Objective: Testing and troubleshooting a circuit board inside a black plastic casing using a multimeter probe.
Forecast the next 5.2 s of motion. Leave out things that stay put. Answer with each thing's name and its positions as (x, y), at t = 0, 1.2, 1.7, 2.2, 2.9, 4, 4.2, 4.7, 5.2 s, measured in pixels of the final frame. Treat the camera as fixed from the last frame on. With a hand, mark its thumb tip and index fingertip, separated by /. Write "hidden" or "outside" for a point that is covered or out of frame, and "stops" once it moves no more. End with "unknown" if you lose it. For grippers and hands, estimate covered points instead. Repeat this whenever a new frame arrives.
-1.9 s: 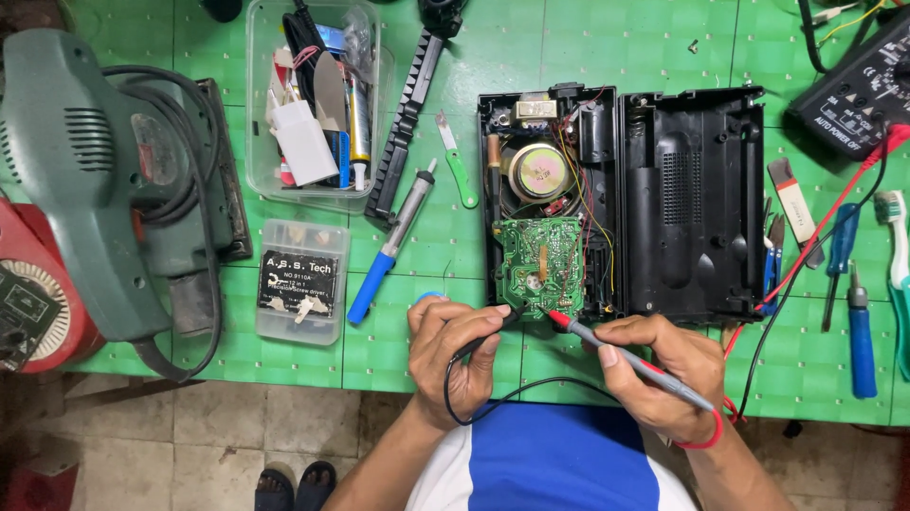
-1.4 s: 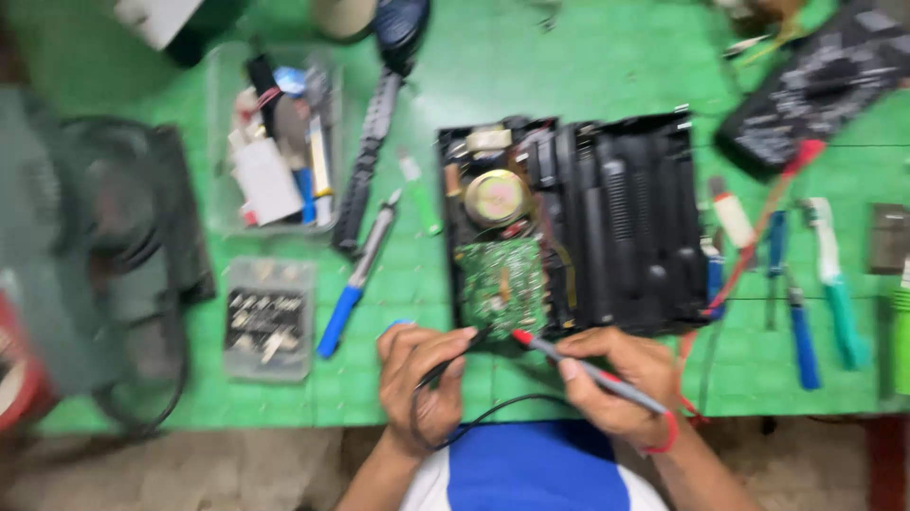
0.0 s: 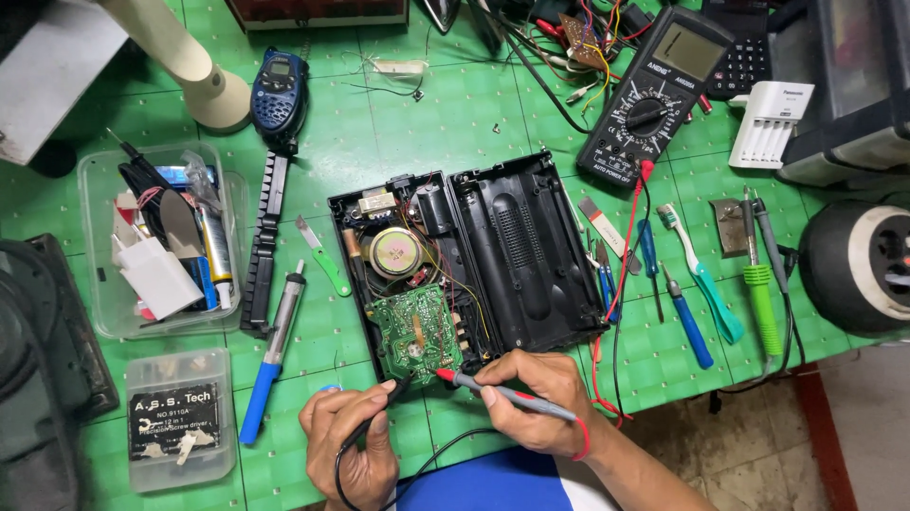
red and gray multimeter probe: (508, 395) (514, 387) (506, 389) (513, 385) (506, 385) (499, 389) (499, 389) (504, 386) (489, 384)
right hand: (484, 391)/(487, 381) (488, 381)/(489, 372) (484, 384)/(485, 376) (489, 379)/(489, 370) (483, 380)/(482, 368) (477, 385)/(477, 378) (477, 386)/(478, 376) (479, 383)/(477, 375) (464, 383)/(464, 370)

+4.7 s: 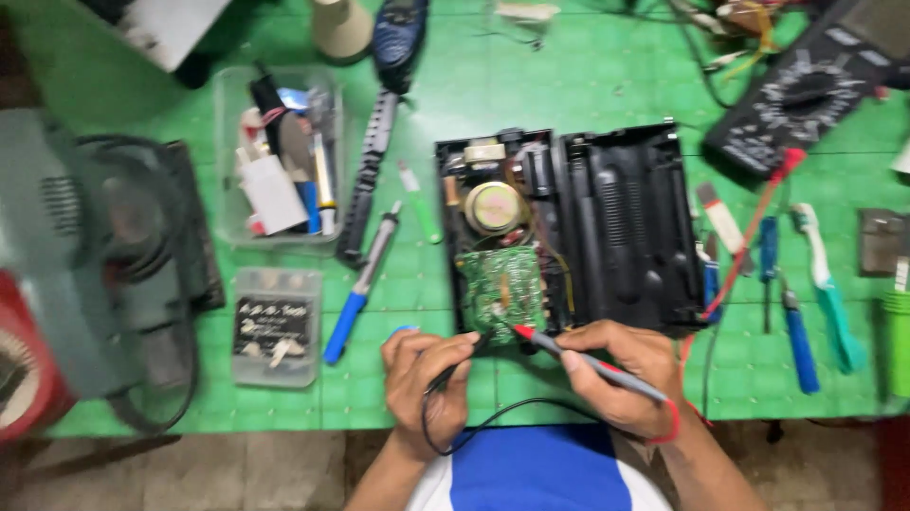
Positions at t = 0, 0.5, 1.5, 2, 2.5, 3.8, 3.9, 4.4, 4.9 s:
red and gray multimeter probe: (590, 363) (574, 359) (569, 359) (571, 359) (573, 350) (577, 337) stops
right hand: (564, 356)/(562, 347) (548, 352)/(548, 340) (546, 352)/(545, 342) (547, 350)/(546, 341) (549, 343)/(548, 331) (555, 330)/(556, 318) stops

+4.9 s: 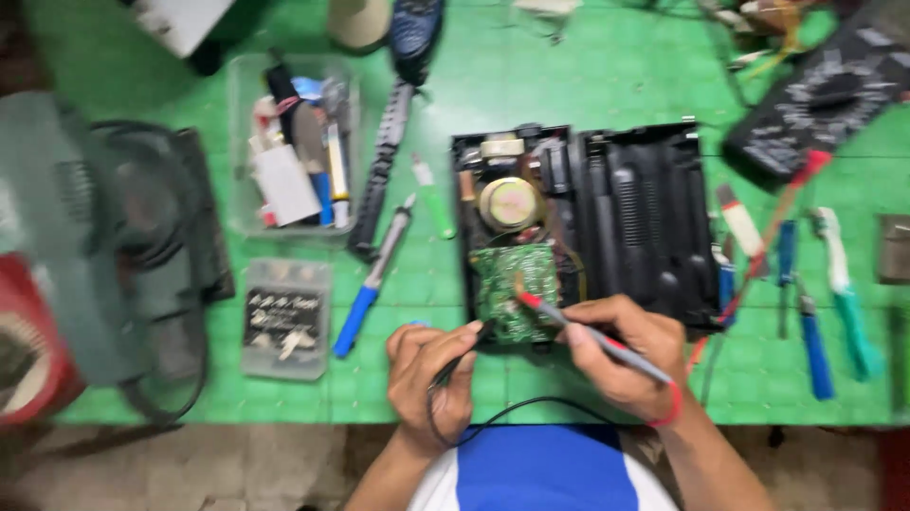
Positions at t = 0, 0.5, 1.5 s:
black multimeter probe: (459, 356) (462, 328) (463, 334)
left hand: (470, 357)/(471, 341) (472, 330)/(471, 317) (474, 333)/(475, 320)

